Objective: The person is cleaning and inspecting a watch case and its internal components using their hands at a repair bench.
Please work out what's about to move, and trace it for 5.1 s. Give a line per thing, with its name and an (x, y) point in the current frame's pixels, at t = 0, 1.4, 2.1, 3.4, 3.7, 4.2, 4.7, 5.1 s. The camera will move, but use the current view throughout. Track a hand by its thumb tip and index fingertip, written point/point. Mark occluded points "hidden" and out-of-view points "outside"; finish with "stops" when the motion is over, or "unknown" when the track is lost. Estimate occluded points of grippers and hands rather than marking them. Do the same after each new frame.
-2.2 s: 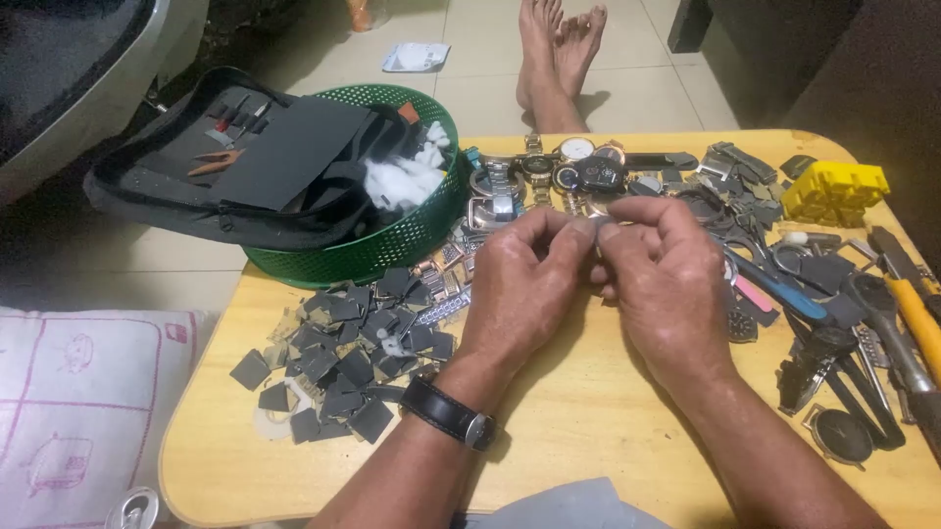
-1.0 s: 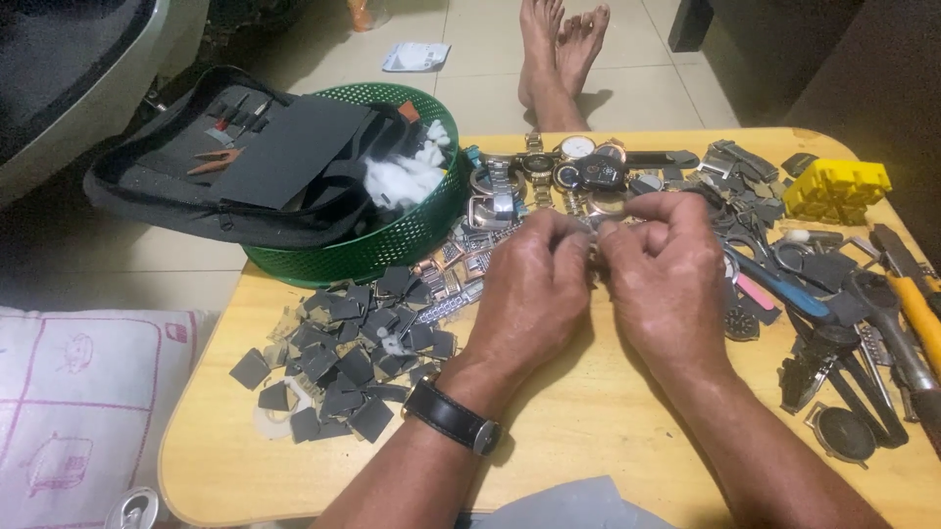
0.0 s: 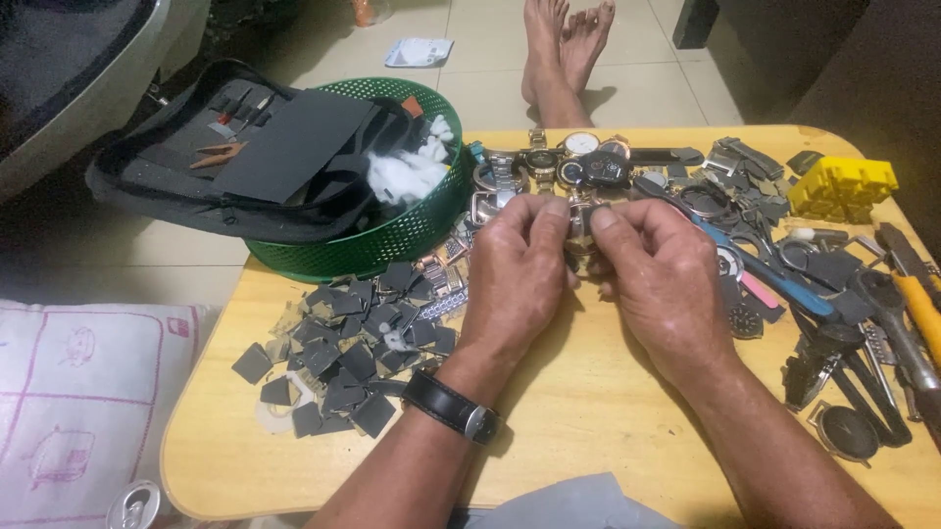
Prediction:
metal watch case: (579, 242) (592, 242) (601, 248) (597, 252) (602, 253) (604, 249) (586, 245) (593, 246)
small folded sandpaper piece: (588, 219) (608, 227) (614, 229) (603, 246) (605, 244) (605, 244) (593, 249) (605, 242)
left hand: (549, 206)/(570, 219) (571, 228)/(584, 237) (583, 231)/(594, 244) (583, 237)/(597, 221) (588, 238)/(602, 221) (590, 239)/(605, 222) (569, 229)/(574, 214) (580, 231)/(592, 230)
right hand: (601, 220)/(594, 226) (623, 225)/(606, 190) (628, 216)/(612, 208) (611, 233)/(603, 212) (613, 235)/(606, 210) (614, 229)/(610, 208) (604, 232)/(606, 208) (616, 222)/(599, 203)

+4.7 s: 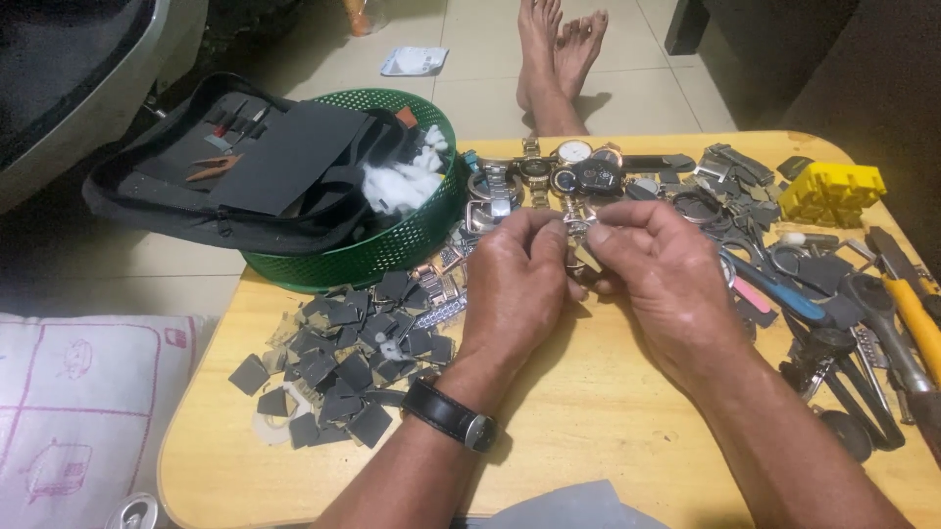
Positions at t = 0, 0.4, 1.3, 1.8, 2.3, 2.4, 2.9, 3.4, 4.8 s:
metal watch case: (579, 250) (587, 251) (600, 256) (605, 259) (608, 260) (608, 259) (587, 253) (589, 251) (601, 250)
small folded sandpaper piece: (587, 254) (598, 247) (600, 237) (602, 235) (610, 239) (611, 237) (610, 240) (598, 235) (615, 232)
left hand: (563, 234)/(568, 220) (573, 236)/(585, 236) (581, 236)/(594, 240) (586, 245)/(606, 235) (572, 245)/(584, 232) (569, 245)/(580, 231) (558, 242)/(566, 229) (565, 246)/(574, 243) (579, 237)/(582, 248)
right hand: (598, 237)/(599, 214) (609, 228)/(592, 208) (616, 218)/(604, 211) (610, 226)/(599, 216) (608, 235)/(599, 211) (607, 234)/(597, 209) (597, 237)/(593, 208) (607, 223)/(603, 215) (624, 214)/(610, 201)

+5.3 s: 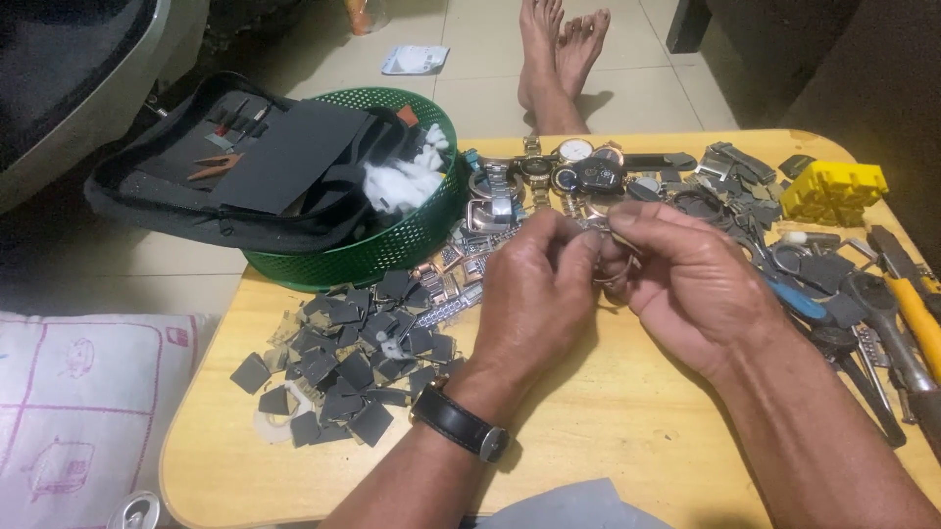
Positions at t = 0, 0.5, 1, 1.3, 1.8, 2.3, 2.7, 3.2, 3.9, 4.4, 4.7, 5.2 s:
metal watch case: (612, 254) (586, 246) (587, 244) (603, 241) (598, 242) (594, 243) (593, 239) (592, 243) (604, 245) (608, 247) (604, 247) (600, 247)
small folded sandpaper piece: (619, 235) (595, 253) (591, 233) (624, 235) (620, 236) (616, 235) (615, 228) (611, 234) (621, 231) (621, 225) (618, 226) (616, 233)
left hand: (593, 244)/(596, 252) (558, 234)/(564, 216) (565, 230)/(576, 239) (580, 234)/(586, 248) (577, 229)/(581, 247) (573, 227)/(580, 244) (570, 228)/(581, 242) (570, 230)/(575, 252) (584, 233)/(593, 249) (587, 233)/(597, 248) (585, 232)/(593, 243) (580, 235)/(593, 238)
right hand: (624, 219)/(612, 207) (607, 238)/(602, 209) (620, 230)/(607, 198) (636, 210)/(621, 202) (628, 208)/(632, 207) (621, 209)/(631, 215) (632, 219)/(626, 198) (627, 222)/(622, 211) (628, 220)/(638, 208) (632, 215)/(624, 196) (629, 214)/(625, 204) (630, 226)/(614, 215)

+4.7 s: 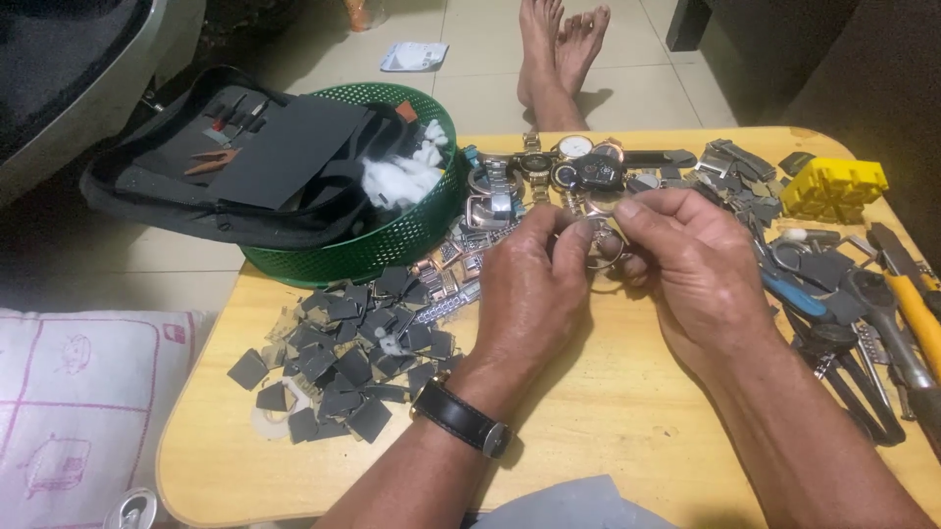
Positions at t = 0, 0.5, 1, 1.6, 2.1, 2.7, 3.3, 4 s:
metal watch case: (604, 245) (600, 246) (604, 250) (598, 248) (602, 250) (596, 249) (607, 251) (619, 260)
right hand: (629, 213)/(625, 203) (630, 225)/(613, 214) (621, 224)/(621, 209) (619, 224)/(621, 206) (621, 221)/(619, 201) (619, 230)/(606, 222) (623, 226)/(611, 215) (616, 226)/(603, 219)

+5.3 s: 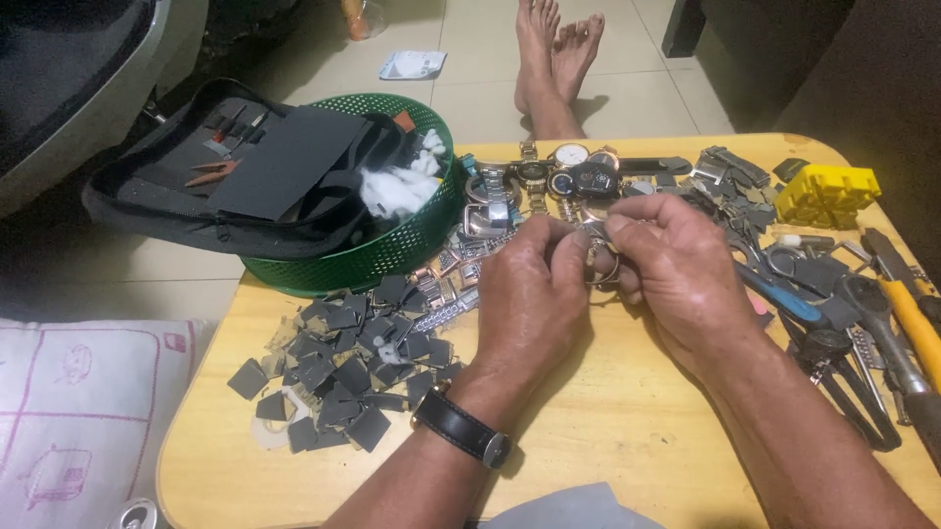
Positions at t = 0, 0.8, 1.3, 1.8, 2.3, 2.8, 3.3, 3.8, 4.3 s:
metal watch case: (601, 259) (596, 253) (586, 249) (592, 251) (600, 254) (603, 253) (606, 256) (583, 241) (578, 247)
left hand: (578, 242)/(588, 254) (570, 241)/(579, 245) (561, 237)/(573, 239) (568, 239)/(581, 248) (577, 239)/(584, 247) (584, 245)/(593, 251) (593, 246)/(602, 256) (578, 250)/(570, 212) (562, 242)/(555, 197)
right hand: (615, 223)/(609, 210) (612, 225)/(615, 203) (608, 231)/(594, 212) (608, 230)/(598, 220) (613, 222)/(607, 210) (616, 220)/(608, 212) (607, 225)/(595, 227) (615, 222)/(599, 221) (611, 229)/(591, 213)

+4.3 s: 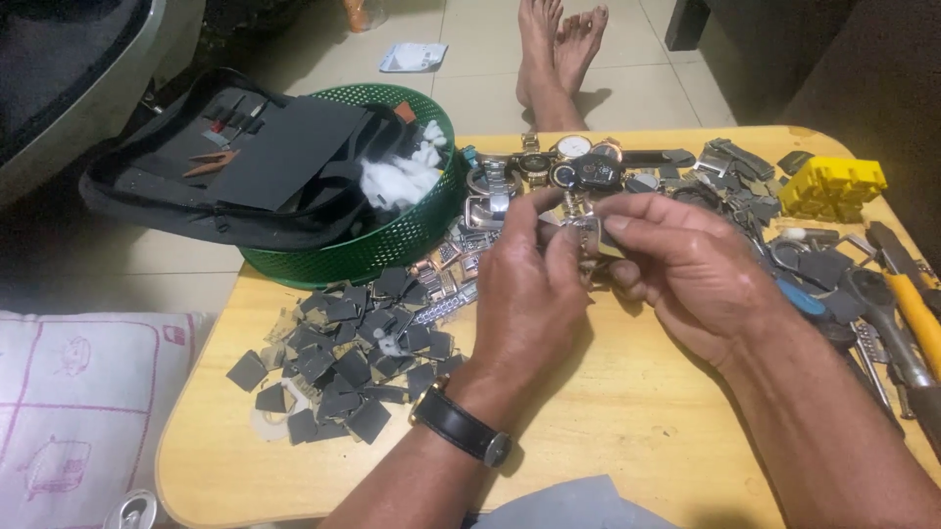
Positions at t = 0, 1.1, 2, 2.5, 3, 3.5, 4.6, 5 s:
metal watch case: (585, 241) (617, 253) (594, 244) (609, 237) (611, 240) (604, 238) (630, 259) (588, 243)
small folded sandpaper piece: (607, 242) (614, 227) (610, 230) (620, 221) (620, 224) (618, 217) (614, 231) (601, 227)
left hand: (570, 235)/(562, 190) (604, 247)/(620, 221) (574, 236)/(578, 214) (591, 235)/(594, 211) (597, 240)/(599, 224) (596, 235)/(598, 218) (605, 255)/(614, 201) (572, 243)/(575, 218)
right hand: (619, 223)/(598, 207) (629, 214)/(611, 209) (623, 220)/(611, 204) (637, 213)/(622, 194) (635, 215)/(626, 198) (633, 211)/(617, 199) (629, 214)/(613, 208) (620, 230)/(601, 202)

